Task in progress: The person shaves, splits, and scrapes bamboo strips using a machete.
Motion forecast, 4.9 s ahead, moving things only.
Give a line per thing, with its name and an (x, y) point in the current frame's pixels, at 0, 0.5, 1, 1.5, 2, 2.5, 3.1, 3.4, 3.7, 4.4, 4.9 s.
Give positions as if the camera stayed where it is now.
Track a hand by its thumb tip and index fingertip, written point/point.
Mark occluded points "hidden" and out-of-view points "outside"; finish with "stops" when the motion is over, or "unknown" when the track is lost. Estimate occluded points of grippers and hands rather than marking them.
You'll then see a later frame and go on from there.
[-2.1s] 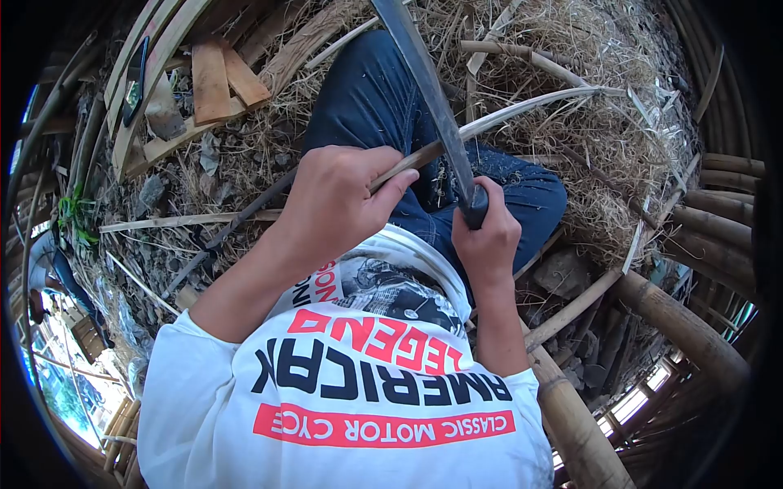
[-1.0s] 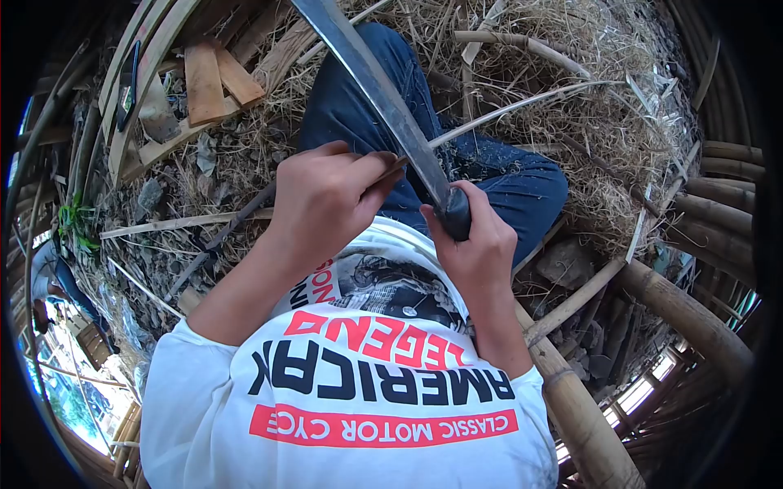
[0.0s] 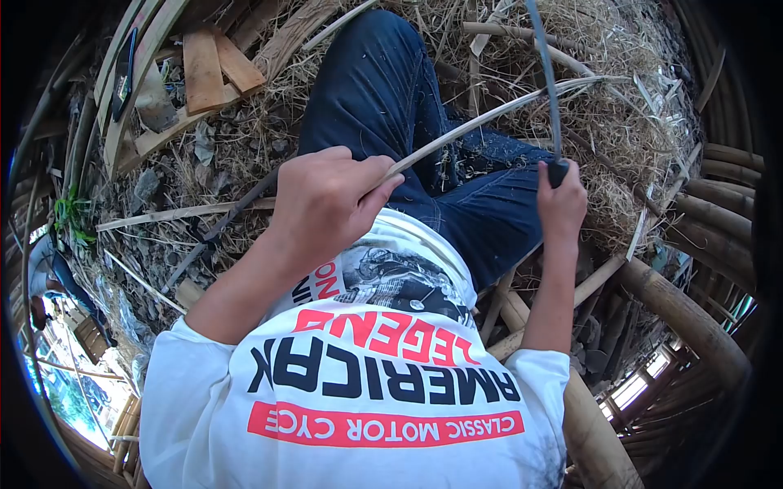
machete with black handle: (551, 86) (426, 96) (489, 98) (585, 102) (424, 105) (431, 100) (520, 83) (554, 84) (569, 85) (471, 64) (353, 114)
long flat bamboo strip: (482, 120) (503, 117) (489, 121) (513, 121) (496, 108) (484, 102) (477, 100) (475, 108) (466, 106) (488, 101) (498, 117)
left hand: (392, 182)/(392, 168) (409, 171)/(409, 160) (403, 177)/(408, 164) (387, 199)/(393, 183) (380, 184)/(383, 169) (359, 177)/(356, 171) (341, 176)/(336, 180) (320, 192)/(317, 200) (295, 197)/(293, 199) (329, 182)/(338, 162) (357, 187)/(367, 175)
right hand: (541, 163)/(559, 164) (459, 196)/(491, 177) (499, 173)/(525, 168) (573, 150)/(586, 165) (457, 190)/(486, 175) (464, 169)/(493, 168) (531, 139)/(546, 159) (555, 134)/(566, 155) (566, 131)/(576, 154) (480, 178)/(486, 192) (410, 231)/(448, 216)

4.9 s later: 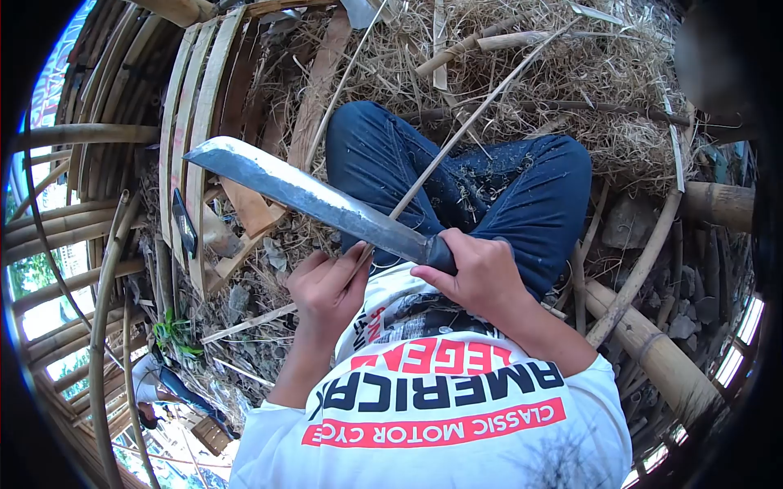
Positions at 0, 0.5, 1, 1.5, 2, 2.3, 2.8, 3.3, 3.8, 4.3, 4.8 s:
machete with black handle: (338, 210) (388, 163) (427, 123) (352, 210) (388, 174) (389, 181) (460, 112) (398, 168) (469, 93) (500, 77) (483, 87)
left hand: (363, 257)/(363, 248) (367, 262)/(364, 247) (366, 259)/(366, 242) (365, 257)/(364, 241) (363, 259)/(364, 242) (364, 260)/(365, 242) (357, 261)/(355, 247) (361, 261)/(361, 243) (356, 263)/(354, 247) (352, 270)/(350, 255) (348, 268)/(346, 258)
right hand: (413, 274)/(445, 250) (452, 237)/(486, 225) (485, 215)/(508, 215) (426, 259)/(463, 242) (454, 230)/(490, 219) (457, 230)/(493, 218) (507, 177)/(532, 180) (463, 216)/(494, 203) (513, 151)/(539, 161) (529, 131)/(553, 143) (525, 127)/(551, 137)

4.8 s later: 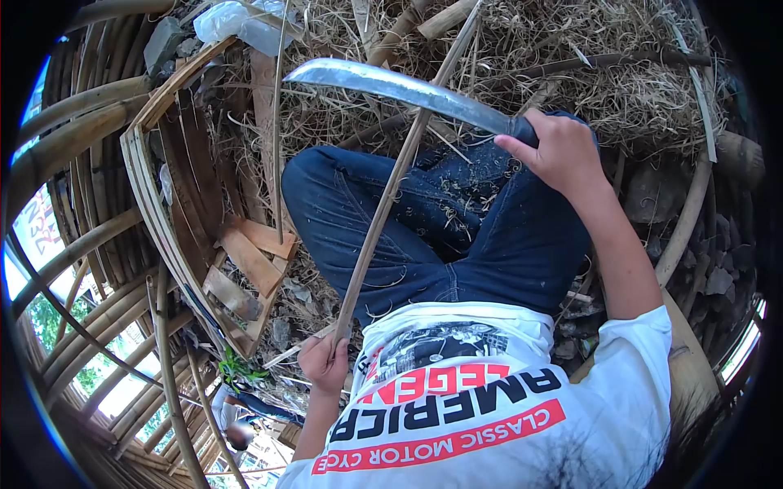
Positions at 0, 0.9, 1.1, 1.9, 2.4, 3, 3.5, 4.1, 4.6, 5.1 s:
machete with black handle: (428, 98) (441, 70) (474, 38) (497, 34) (389, 121) (278, 323) (298, 262) (301, 285) (317, 286) (346, 245)
long flat bamboo strip: (401, 165) (407, 155) (407, 159) (398, 164) (343, 213) (338, 340) (353, 352) (361, 341) (357, 340) (358, 317)
left hand: (343, 339)/(338, 332) (340, 335)/(335, 330) (342, 333)/(337, 328) (336, 331)/(330, 329) (299, 341)/(284, 338) (326, 385)/(308, 389) (342, 398)/(325, 400) (354, 390)/(349, 392) (349, 386)/(344, 389) (345, 376)/(341, 376)
right hand: (496, 143)/(537, 137) (507, 115)/(544, 118) (520, 89)/(552, 97) (532, 91)/(560, 100) (447, 252)/(469, 239) (380, 402)/(401, 371) (403, 379)/(434, 347) (402, 389)/(426, 359) (412, 376)/(439, 350) (432, 337)/(463, 313)

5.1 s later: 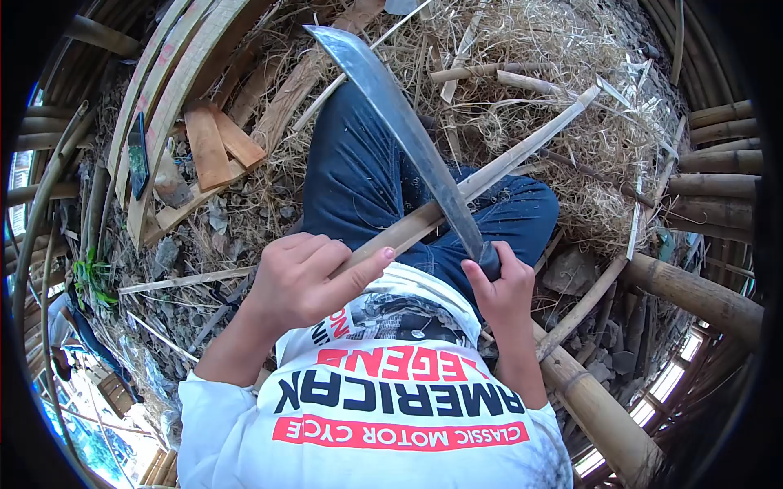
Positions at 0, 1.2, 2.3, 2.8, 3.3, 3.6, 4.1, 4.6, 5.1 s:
machete with black handle: (422, 153) (393, 190) (424, 175) (444, 158) (536, 126) (528, 117) (380, 211) (401, 195) (402, 198)
long flat bamboo strip: (477, 183) (486, 166) (477, 178) (475, 173) (460, 176) (457, 173) (468, 177) stops
left hand: (362, 271)/(389, 255) (395, 240)/(375, 241) (386, 256)/(373, 255) (369, 260)/(356, 261) (330, 286)/(321, 285) (333, 283)/(322, 282) (362, 269)/(348, 269) (356, 274)/(340, 276) (355, 277)/(338, 276)
right hand: (458, 261)/(483, 252) (434, 258)/(461, 255) (460, 240)/(484, 242) (479, 217)/(502, 225) (546, 175)/(555, 191) (534, 177)/(542, 191) (426, 260)/(456, 256) (444, 246)/(477, 245) (448, 248)/(481, 248)

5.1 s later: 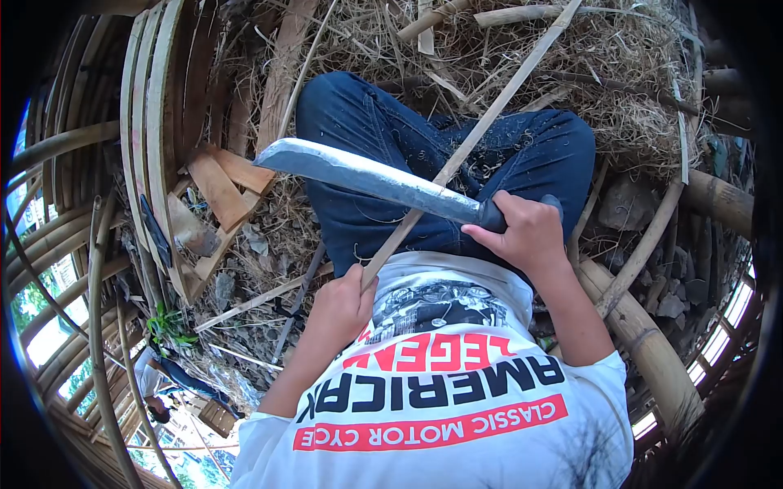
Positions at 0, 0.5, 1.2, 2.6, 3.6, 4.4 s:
machete with black handle: (399, 188) (545, 62) (414, 168) (456, 89) (527, 68) (538, 50)
long flat bamboo strip: (471, 141) (470, 144) (463, 137) (455, 142) (431, 158) (436, 143)
left hand: (376, 282)/(360, 285) (358, 293)/(347, 293) (365, 285)/(354, 292) (363, 286)/(358, 288) (354, 271)/(339, 279) (341, 263)/(329, 267)
right hand: (464, 230)/(505, 218) (577, 135)/(591, 151) (472, 211)/(509, 203) (514, 137)/(542, 140) (560, 126)/(552, 135) (574, 98)/(561, 111)

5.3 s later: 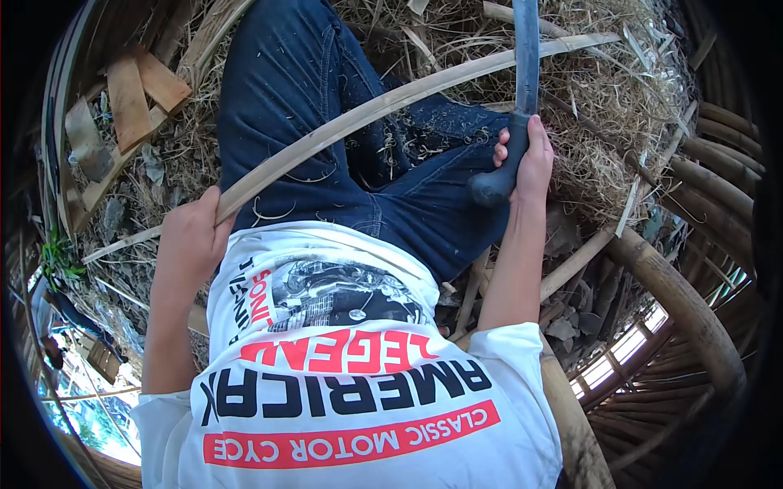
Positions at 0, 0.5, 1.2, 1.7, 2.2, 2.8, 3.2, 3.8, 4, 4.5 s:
machete with black handle: (527, 64) (529, 61) (522, 72) (520, 75) (504, 76) (504, 83) (473, 90) (470, 102) (473, 101) (486, 106)
long flat bamboo strip: (391, 101) (391, 103) (388, 106) (392, 108) (400, 106) (403, 108) (400, 105) (414, 106) (415, 105) (423, 110)
left hand: (232, 210)/(218, 211) (239, 211)/(223, 212) (243, 205)/(226, 208) (254, 206)/(233, 209) (256, 207)/(240, 212) (265, 204)/(247, 208) (270, 198)/(251, 204) (291, 193)/(270, 200) (297, 189)/(275, 197) (317, 190)/(289, 196)
right hand: (539, 115)/(520, 121) (539, 113)/(520, 117) (525, 123)/(506, 128) (518, 126)/(499, 133) (517, 130)/(496, 135) (504, 137)/(482, 141) (490, 146)/(469, 154) (489, 159)/(467, 163) (486, 161)/(463, 163) (490, 166)/(466, 165)

